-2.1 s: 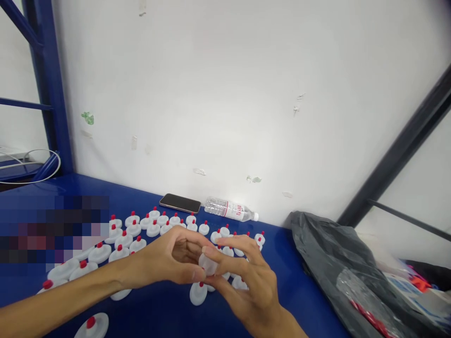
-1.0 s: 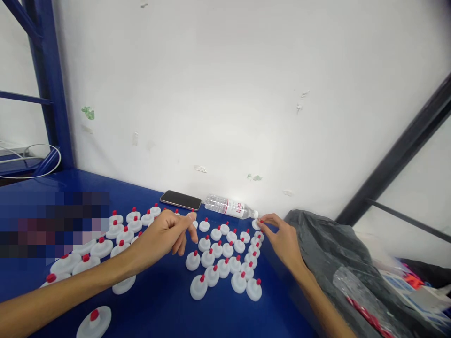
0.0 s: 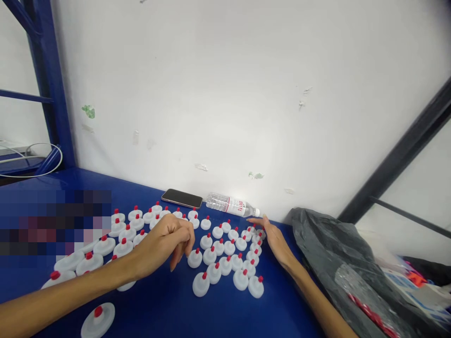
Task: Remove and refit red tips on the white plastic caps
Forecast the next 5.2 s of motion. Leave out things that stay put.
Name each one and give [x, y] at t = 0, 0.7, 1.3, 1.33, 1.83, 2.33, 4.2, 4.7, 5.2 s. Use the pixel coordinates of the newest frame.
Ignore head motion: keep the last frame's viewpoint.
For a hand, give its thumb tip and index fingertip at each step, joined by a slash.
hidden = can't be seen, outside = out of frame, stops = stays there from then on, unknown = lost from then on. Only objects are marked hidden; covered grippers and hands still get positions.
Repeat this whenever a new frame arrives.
white cap with red tip: [98, 320] [98, 320] [98, 320] [98, 320] [98, 320] [98, 320] [98, 320] [98, 320] [128, 325]
white cap with red tip: [127, 284] [127, 284] hidden hidden hidden hidden hidden [140, 294] [140, 294]
white cap with red tip: hidden hidden hidden hidden hidden hidden [143, 296] [143, 296] [152, 302]
white cap with red tip: [201, 284] [201, 284] [196, 289] [196, 289] [193, 292] [192, 294] [187, 297] [185, 301] [185, 301]
white cap with red tip: [241, 279] [234, 284] [224, 291] [223, 291] [219, 292] [219, 292] [206, 290] [205, 296] [205, 296]
white cap with red tip: [249, 268] [246, 279] [239, 292] [238, 293] [235, 297] [234, 298] [221, 299] [221, 305] [221, 305]
white cap with red tip: [256, 286] [256, 298] [256, 303] [256, 303] [254, 302] [255, 305] [234, 299] stops
white cap with red tip: hidden hidden hidden hidden hidden hidden hidden [139, 284] [151, 278]
white cap with red tip: hidden hidden hidden hidden hidden hidden hidden [159, 277] [169, 276]
right hand: [265, 215]/[248, 222] [251, 221]/[233, 224] [243, 223]/[228, 219] [242, 223]/[227, 218] [240, 219]/[225, 214] [237, 222]/[220, 217] [235, 239]/[228, 227] [239, 234]/[228, 223] [241, 232]/[228, 223]

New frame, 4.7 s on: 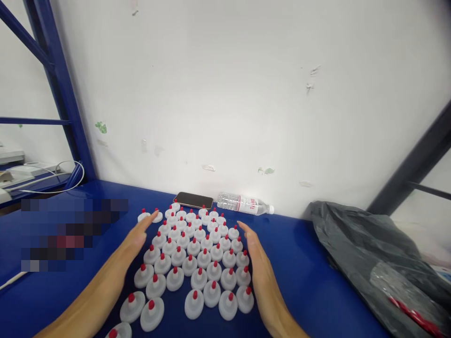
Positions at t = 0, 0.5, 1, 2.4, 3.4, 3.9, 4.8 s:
white cap with red tip: [120, 332] [146, 328] [156, 330] stops
white cap with red tip: [152, 314] [166, 307] [178, 308] stops
white cap with red tip: [144, 275] [144, 275] [144, 275] [144, 275] [144, 275] [144, 275] [162, 277]
white cap with red tip: [156, 286] [167, 281] [175, 284] stops
white cap with red tip: [175, 279] [184, 278] [192, 285] stops

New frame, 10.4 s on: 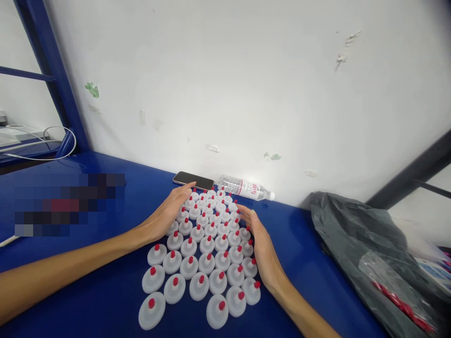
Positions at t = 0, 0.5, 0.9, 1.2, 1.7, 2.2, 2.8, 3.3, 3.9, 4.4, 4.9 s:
right hand: [255, 211]/[236, 205] [255, 212]/[236, 206] [253, 213]/[235, 207] [253, 213]/[235, 207] [254, 213]/[236, 207] [254, 213]/[236, 207] [257, 213]/[238, 208] [257, 213]/[239, 211] [255, 214]/[238, 211] [258, 214]/[239, 211] [261, 213]/[242, 213]

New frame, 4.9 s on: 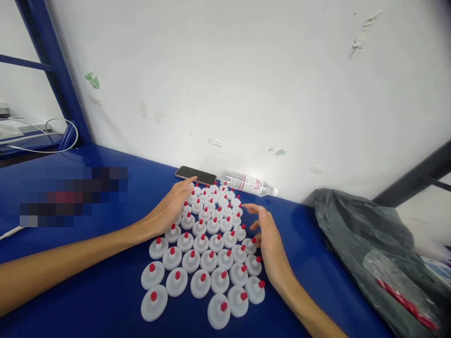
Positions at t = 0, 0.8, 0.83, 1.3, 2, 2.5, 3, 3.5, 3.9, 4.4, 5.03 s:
right hand: [264, 208]/[244, 208] [262, 209]/[242, 208] [262, 209]/[242, 208] [264, 209]/[243, 209] [259, 211]/[248, 215] stops

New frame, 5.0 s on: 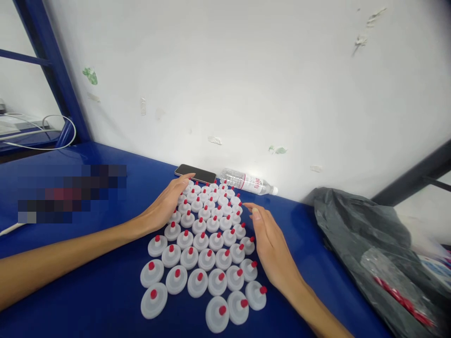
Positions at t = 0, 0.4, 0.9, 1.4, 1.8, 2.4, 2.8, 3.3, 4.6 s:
left hand: [185, 177]/[193, 174] [185, 178]/[193, 175] [186, 178]/[195, 196] [192, 191]/[194, 215] [190, 190]/[199, 212] [193, 192]/[200, 215] [189, 186]/[200, 205] [189, 185]/[196, 176] [197, 202]/[198, 211]
right hand: [256, 211]/[243, 209] [254, 212]/[241, 212] [254, 212]/[241, 211] [253, 212]/[240, 210] [253, 213]/[239, 211] [253, 212]/[239, 212] [253, 213]/[238, 212] [244, 217]/[235, 207] [247, 217]/[246, 222]

